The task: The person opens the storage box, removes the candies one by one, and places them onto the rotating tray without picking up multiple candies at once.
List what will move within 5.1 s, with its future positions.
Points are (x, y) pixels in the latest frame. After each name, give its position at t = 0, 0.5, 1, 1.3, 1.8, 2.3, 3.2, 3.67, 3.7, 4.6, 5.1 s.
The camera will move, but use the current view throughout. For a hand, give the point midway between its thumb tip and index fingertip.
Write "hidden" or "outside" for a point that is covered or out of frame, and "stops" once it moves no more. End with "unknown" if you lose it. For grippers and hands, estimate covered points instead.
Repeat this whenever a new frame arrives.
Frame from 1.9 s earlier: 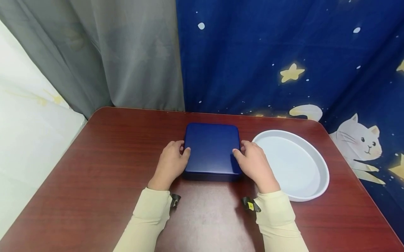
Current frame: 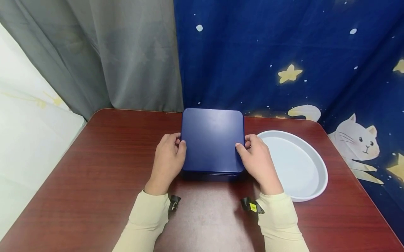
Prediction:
dark blue square tin lid: (213, 140) (215, 136) (216, 131) (217, 129) (212, 137) (210, 140) (212, 140) (206, 142) (204, 143) (157, 153) (141, 157)
left hand: (178, 138) (176, 134) (173, 131) (172, 130) (168, 130) (168, 133) (173, 134) (167, 135) (165, 135) (124, 144) (111, 147)
right hand: (238, 141) (244, 138) (246, 135) (245, 136) (244, 133) (246, 133) (244, 132) (237, 135) (235, 136) (185, 145) (164, 152)

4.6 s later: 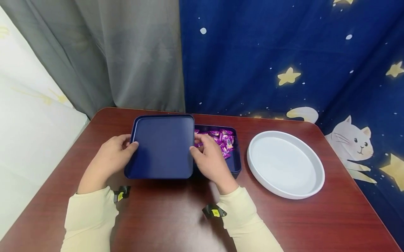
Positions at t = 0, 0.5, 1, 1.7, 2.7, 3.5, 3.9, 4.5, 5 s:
dark blue square tin lid: (162, 147) (146, 151) (145, 153) (147, 156) (146, 159) stops
dark blue square tin box: (220, 153) (220, 153) (220, 153) (220, 153) (220, 153) (220, 153) (220, 153) (213, 153) (213, 160)
left hand: (130, 139) (117, 142) (118, 146) (124, 150) (136, 140) (189, 131) (189, 132) (185, 139) (187, 144)
right hand: (188, 142) (168, 148) (158, 158) (153, 166) (162, 161) (219, 133) (223, 133) (219, 135) (218, 137)

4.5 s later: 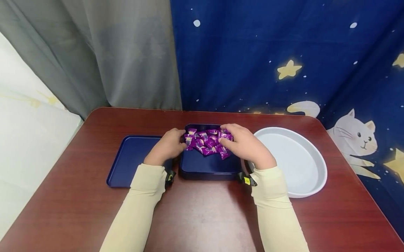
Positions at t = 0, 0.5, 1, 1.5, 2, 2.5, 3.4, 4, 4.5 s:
dark blue square tin box: (210, 153) (210, 160) (210, 165) (212, 169) stops
purple wrapped candy: hidden hidden hidden hidden hidden hidden (214, 155) (220, 151) (234, 143)
left hand: (182, 138) (184, 143) (185, 146) (185, 146) (188, 145) stops
right hand: (216, 134) (215, 136) (207, 142) (205, 146) (204, 149) (205, 155) (210, 157) (217, 151) (233, 143)

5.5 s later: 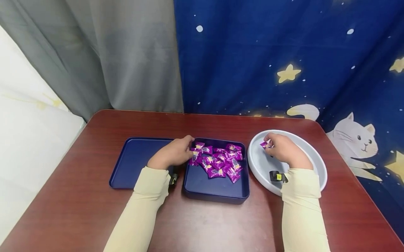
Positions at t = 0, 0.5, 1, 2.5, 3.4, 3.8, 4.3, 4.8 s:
purple wrapped candy: (266, 145) (268, 148) (268, 152) hidden (271, 155) stops
right hand: (262, 147) (265, 151) (266, 150) (237, 146) (217, 162) (217, 165) stops

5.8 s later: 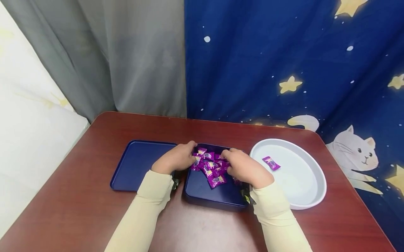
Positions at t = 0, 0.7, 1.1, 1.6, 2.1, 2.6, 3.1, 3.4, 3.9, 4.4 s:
purple wrapped candy: (225, 164) (225, 161) (228, 158) (233, 152) (254, 149) (269, 149) (276, 153) (279, 156) (279, 158) (279, 161)
right hand: (222, 163) (220, 161) (224, 159) (229, 153) (250, 150) (266, 150) (273, 155) (275, 157) (275, 159) (275, 155)

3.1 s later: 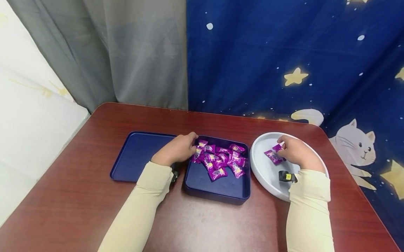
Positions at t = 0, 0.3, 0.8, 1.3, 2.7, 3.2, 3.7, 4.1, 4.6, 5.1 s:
purple wrapped candy: (278, 148) (281, 151) (280, 153) (281, 156) hidden (281, 157) stops
right hand: (275, 150) (277, 152) (277, 153) (277, 150) (256, 142) (230, 149) (221, 158) (223, 160) (222, 163) (222, 163)

